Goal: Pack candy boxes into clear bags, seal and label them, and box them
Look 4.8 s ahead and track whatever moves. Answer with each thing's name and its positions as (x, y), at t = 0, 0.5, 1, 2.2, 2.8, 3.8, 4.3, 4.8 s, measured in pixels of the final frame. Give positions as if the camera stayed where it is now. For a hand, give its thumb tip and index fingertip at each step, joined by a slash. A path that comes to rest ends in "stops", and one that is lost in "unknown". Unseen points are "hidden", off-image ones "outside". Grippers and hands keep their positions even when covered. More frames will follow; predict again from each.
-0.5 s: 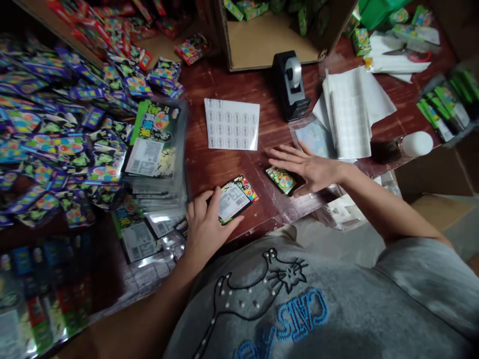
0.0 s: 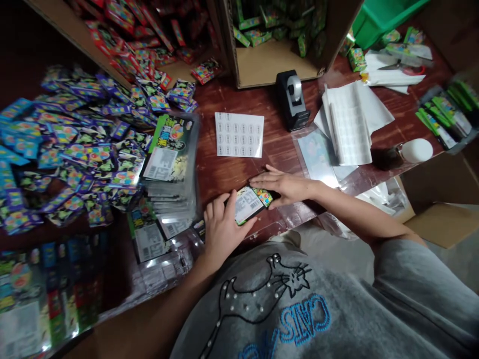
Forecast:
clear bag with green and black print: (238, 209) (241, 222) (230, 217) (230, 211) (225, 200) (225, 200) (228, 226) (227, 232)
small oval sticker: hidden hidden hidden hidden (222, 118) (248, 103) (217, 195) (216, 203)
left hand: (251, 216)/(235, 190) (229, 203)/(214, 180) (220, 203)/(206, 184) (218, 185)/(218, 187) (217, 115)/(218, 114) (205, 138)/(212, 140) (205, 199)/(212, 198) (209, 214)/(209, 205)
right hand: (267, 210)/(245, 187) (241, 188)/(237, 184) (237, 191)/(236, 179) (222, 151)/(219, 151) (218, 119)/(225, 123) (227, 109)/(222, 74) (218, 190)/(202, 142) (212, 199)/(228, 142)

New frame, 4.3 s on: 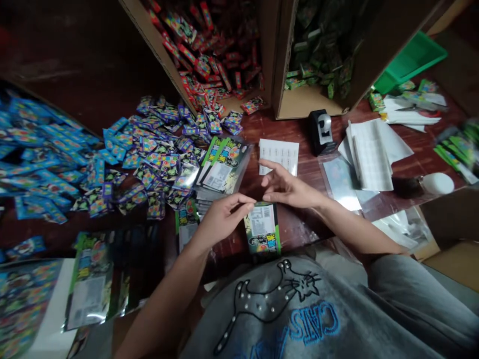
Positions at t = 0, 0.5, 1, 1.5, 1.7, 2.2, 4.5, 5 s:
clear bag with green and black print: (263, 231) (260, 238) (260, 240) (262, 237) (262, 238) (263, 237) (232, 257) (235, 263)
small oval sticker: (263, 202) (259, 209) (263, 213) (265, 213) (264, 211) (263, 212) hidden hidden
left hand: (253, 204)/(255, 204) (253, 218)/(250, 210) (251, 212)/(251, 210) (256, 222)/(254, 212) (256, 221)/(254, 211) (257, 215)/(255, 212) (231, 261)/(194, 238) (225, 264)/(209, 243)
right hand: (265, 198)/(257, 160) (258, 206)/(275, 161) (266, 212)/(276, 165) (268, 212)/(270, 172) (266, 208)/(265, 167) (265, 212)/(255, 175) unknown

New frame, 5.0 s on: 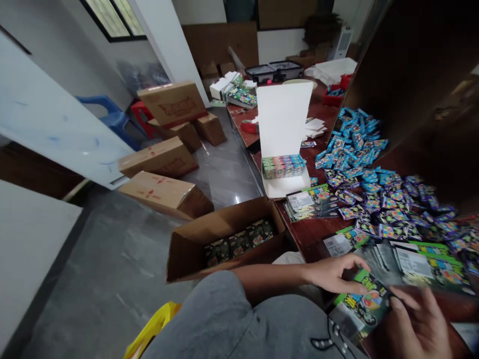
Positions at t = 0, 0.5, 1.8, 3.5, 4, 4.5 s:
clear bag with green and black print: (361, 304) (365, 314) (374, 323) (338, 270) stops
bunch of filled candy bags: (311, 203) (311, 203) (311, 203) (334, 211) (332, 208) (322, 212)
left hand: (367, 297)/(371, 271) (385, 293)/(381, 285) (401, 300)/(395, 297) (311, 211)/(314, 205) (312, 206)/(311, 195) (301, 212)/(307, 196)

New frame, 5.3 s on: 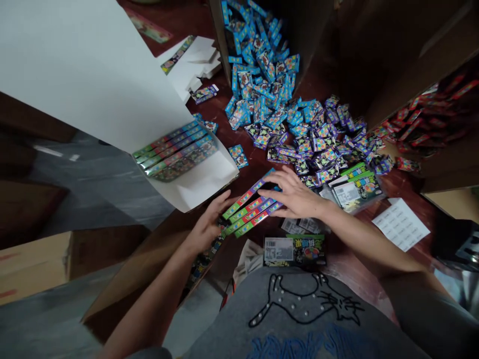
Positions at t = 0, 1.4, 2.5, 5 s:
clear bag with green and black print: (294, 250) (288, 249) (243, 189) (243, 189)
bunch of filled candy bags: (253, 204) (189, 145) (195, 161) (195, 161)
clear bag with green and black print: hidden hidden (342, 183) (325, 233)
left hand: (221, 225)/(232, 192) (212, 180)/(191, 150) (356, 196)/(347, 183) (314, 244)/(306, 221)
right hand: (269, 212)/(257, 191) (304, 267)/(290, 237) (349, 225)/(343, 217) (340, 259)/(341, 250)

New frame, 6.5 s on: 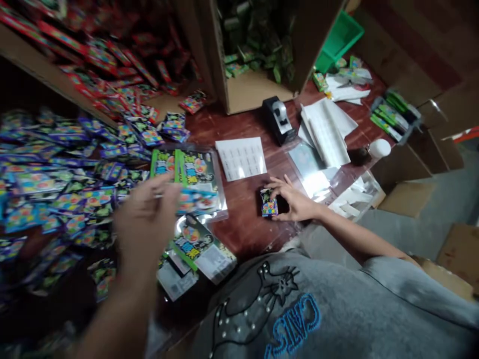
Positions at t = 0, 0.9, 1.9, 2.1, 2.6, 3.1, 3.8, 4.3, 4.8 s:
clear bag with green and black print: (204, 247) (204, 247) (204, 247) (204, 247) (204, 247) (204, 247) (204, 247) (217, 247) (227, 249)
purple candy box: (269, 202) (279, 199) (258, 202) (258, 202) (260, 203) (262, 203) (268, 207) (268, 205) (266, 209)
blue candy box: hidden (259, 198) (246, 206) (246, 206) (247, 207) (249, 208) (256, 213) (253, 206) (252, 212)
red candy box: (193, 102) (193, 102) (193, 98) (189, 110) (280, 198) (277, 197) hidden hidden hidden
green candy box: hidden hidden hidden hidden (295, 179) (293, 191) (290, 189) (293, 190) (292, 194)
right hand: (273, 220)/(269, 198) (280, 216)/(279, 175) (243, 65)/(254, 45) (245, 44)/(244, 42) (299, 187)/(289, 172) (290, 204)/(283, 170) (267, 232)/(248, 210) (261, 222)/(249, 201) (261, 227)/(247, 207)

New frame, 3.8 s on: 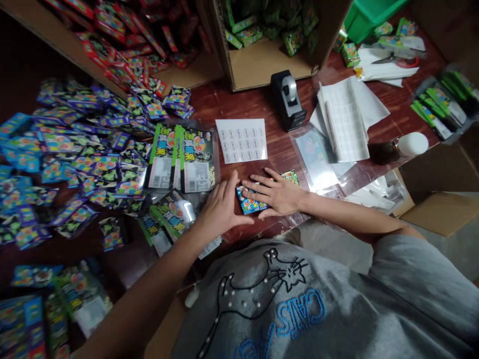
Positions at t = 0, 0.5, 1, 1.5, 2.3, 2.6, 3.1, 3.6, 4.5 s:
clear bag with green and black print: (187, 221) (203, 225) (212, 229) (223, 224) (229, 219) (232, 218) (232, 216) (229, 217) (232, 200)
purple candy box: (262, 195) (262, 193) (259, 197) (259, 205) (253, 202) hidden hidden hidden hidden
blue candy box: (249, 199) (247, 191) (244, 197) (247, 210) hidden hidden hidden hidden hidden
red candy box: hidden hidden hidden (271, 201) (265, 199) (259, 202) (253, 198) hidden hidden
green candy box: (290, 179) (292, 181) (290, 185) (288, 181) (277, 193) (272, 196) (265, 191) (259, 192) (220, 168)
left hand: (245, 220)/(236, 172) (212, 235)/(199, 204) (221, 237)/(206, 211) (230, 236)/(221, 208) (236, 231)/(225, 204) (237, 230)/(228, 202) (240, 226)/(227, 200) (238, 225)/(223, 199) unknown
right hand: (257, 220)/(241, 194) (253, 209)/(243, 186) (251, 214)/(240, 192) (266, 226)/(247, 193) (273, 214)/(252, 188) (267, 214)/(247, 194) (274, 207)/(255, 179) (269, 203)/(251, 181) (242, 182)/(234, 154)

